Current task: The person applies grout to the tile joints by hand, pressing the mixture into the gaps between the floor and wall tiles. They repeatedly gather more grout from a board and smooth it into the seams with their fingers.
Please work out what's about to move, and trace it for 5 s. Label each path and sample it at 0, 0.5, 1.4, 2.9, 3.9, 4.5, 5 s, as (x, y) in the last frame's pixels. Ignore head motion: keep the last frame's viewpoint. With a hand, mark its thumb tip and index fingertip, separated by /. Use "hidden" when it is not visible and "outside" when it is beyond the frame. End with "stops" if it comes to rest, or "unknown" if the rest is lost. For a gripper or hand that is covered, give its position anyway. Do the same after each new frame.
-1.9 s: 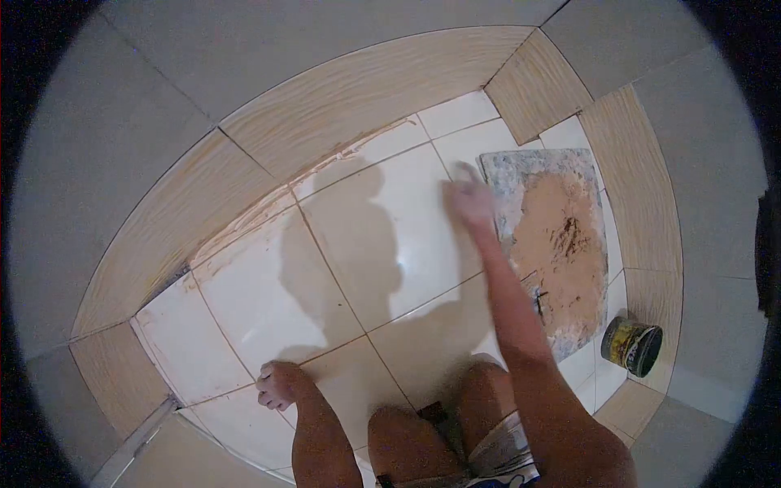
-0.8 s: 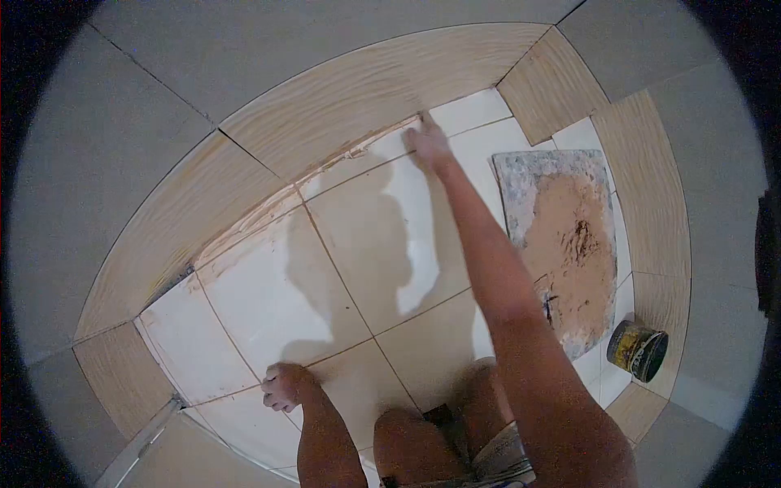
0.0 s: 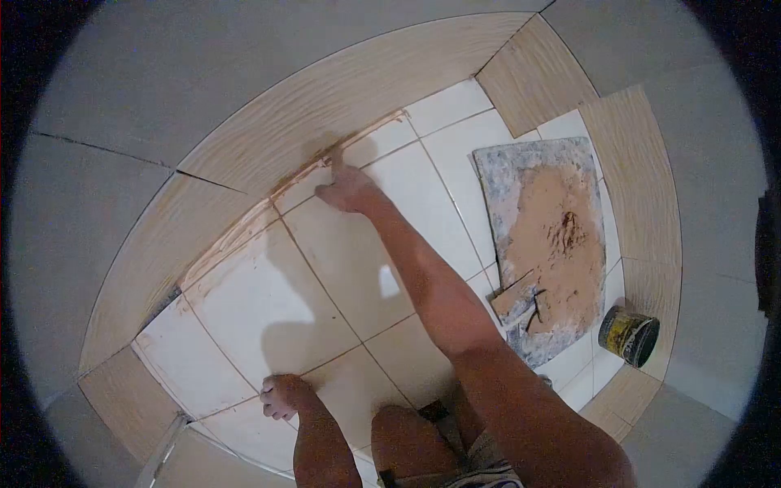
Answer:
left hand: (265, 388)/(270, 396) (265, 389)/(271, 396) (272, 383)/(274, 394) (266, 385)/(265, 396) (265, 385)/(267, 395) (282, 384)/(270, 392) (276, 388)/(278, 398)
right hand: (320, 177)/(335, 150) (300, 188)/(313, 157) (547, 278)/(561, 263) (378, 135)/(413, 102) (376, 153)/(396, 126) (388, 117)/(396, 104) (553, 229)/(560, 213)

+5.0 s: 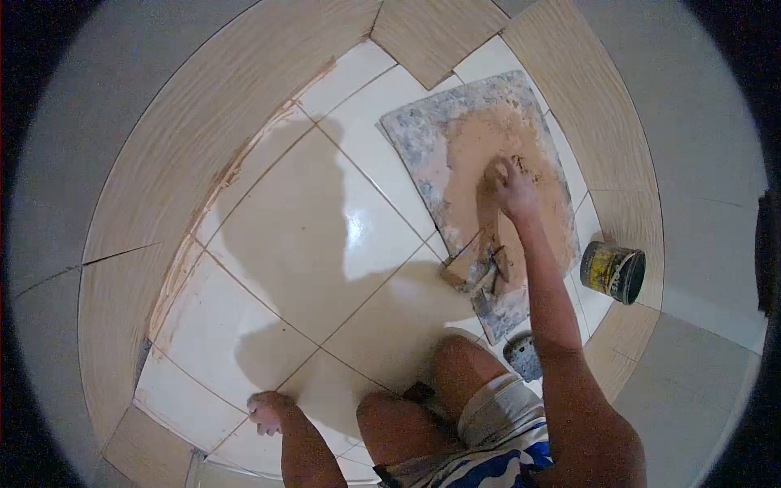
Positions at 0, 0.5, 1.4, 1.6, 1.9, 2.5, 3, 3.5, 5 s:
right hand: (496, 180)/(502, 160) (498, 222)/(503, 204) (333, 54)/(341, 65) (333, 56)/(334, 51) (303, 91)/(309, 77) (308, 78)/(329, 57) (292, 141)/(291, 105) (300, 111)/(305, 84) (349, 78)/(360, 45)

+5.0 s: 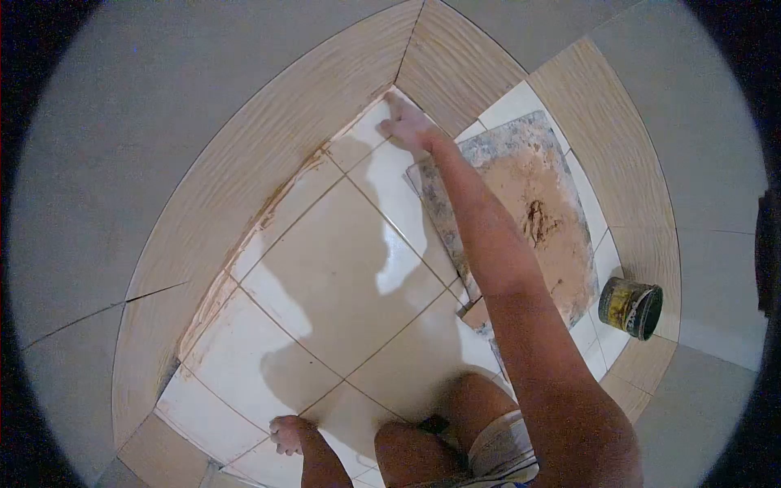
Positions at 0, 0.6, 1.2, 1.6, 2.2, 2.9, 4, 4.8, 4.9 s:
left hand: (275, 424)/(278, 434) (278, 427)/(278, 435) (273, 429)/(279, 434) (273, 430)/(280, 434) (282, 375)/(278, 387) (293, 356)/(286, 369) stops
right hand: (376, 129)/(386, 93) (286, 216)/(303, 176) (238, 288)/(241, 244) (364, 306)/(359, 281) (542, 254)/(551, 221) (536, 250)/(549, 233) (422, 161)/(418, 125) (420, 123)/(419, 109) (429, 132)/(425, 116)

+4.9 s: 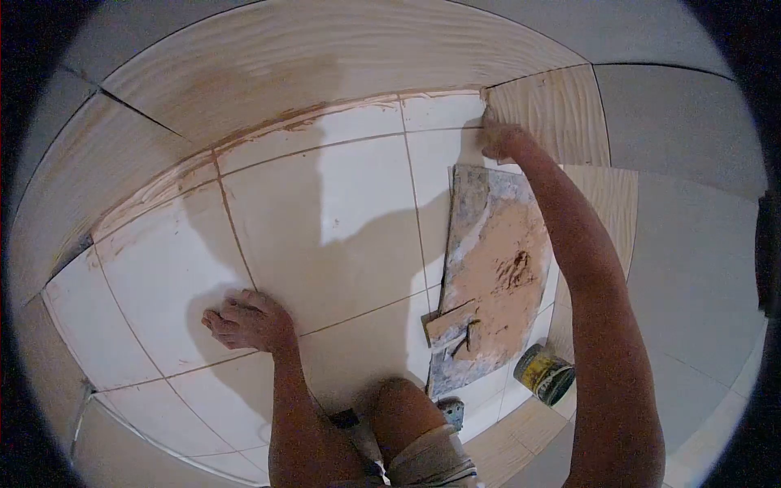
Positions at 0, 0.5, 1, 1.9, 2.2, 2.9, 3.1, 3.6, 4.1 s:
right hand: (485, 148)/(486, 133) (483, 124)/(476, 96) (482, 127)/(487, 95) (483, 151)/(490, 108) (484, 137)/(495, 101) (483, 123)/(486, 91) (479, 142)/(485, 112) (476, 114)/(482, 102) (484, 127)/(476, 127)

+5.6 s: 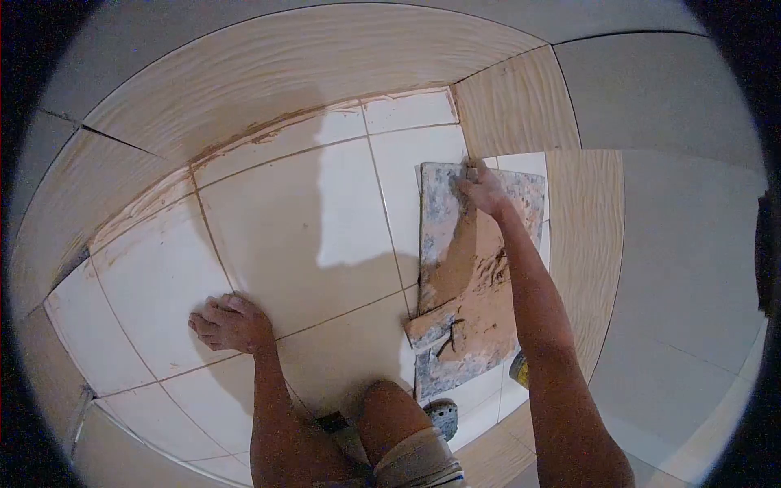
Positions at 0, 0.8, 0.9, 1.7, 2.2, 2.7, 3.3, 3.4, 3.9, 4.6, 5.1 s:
right hand: (454, 179)/(468, 162) (460, 152)/(455, 138) (466, 150)/(465, 138) (445, 123)/(454, 88) (462, 193)/(465, 147) (463, 190)/(466, 154) (459, 183)/(472, 159) (453, 186)/(468, 163) (457, 174)/(448, 164) (461, 155)/(463, 137) (474, 165)/(467, 133)

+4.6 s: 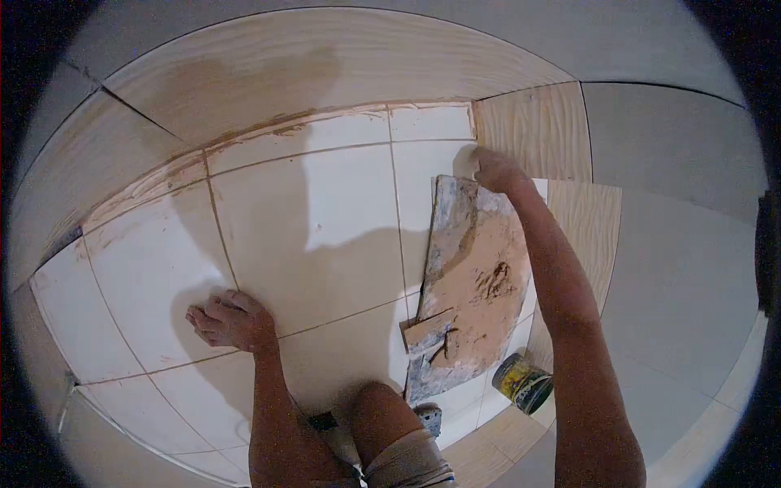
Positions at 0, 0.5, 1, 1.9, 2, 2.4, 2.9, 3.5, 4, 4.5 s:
right hand: (475, 171)/(478, 154) (487, 183)/(483, 151) (481, 209)/(483, 189) (466, 327)/(472, 308) (472, 302)/(478, 286) (469, 162)/(476, 136) (466, 154)/(482, 128) (409, 161)/(426, 146) (448, 165)/(465, 145) (436, 175)/(463, 141)

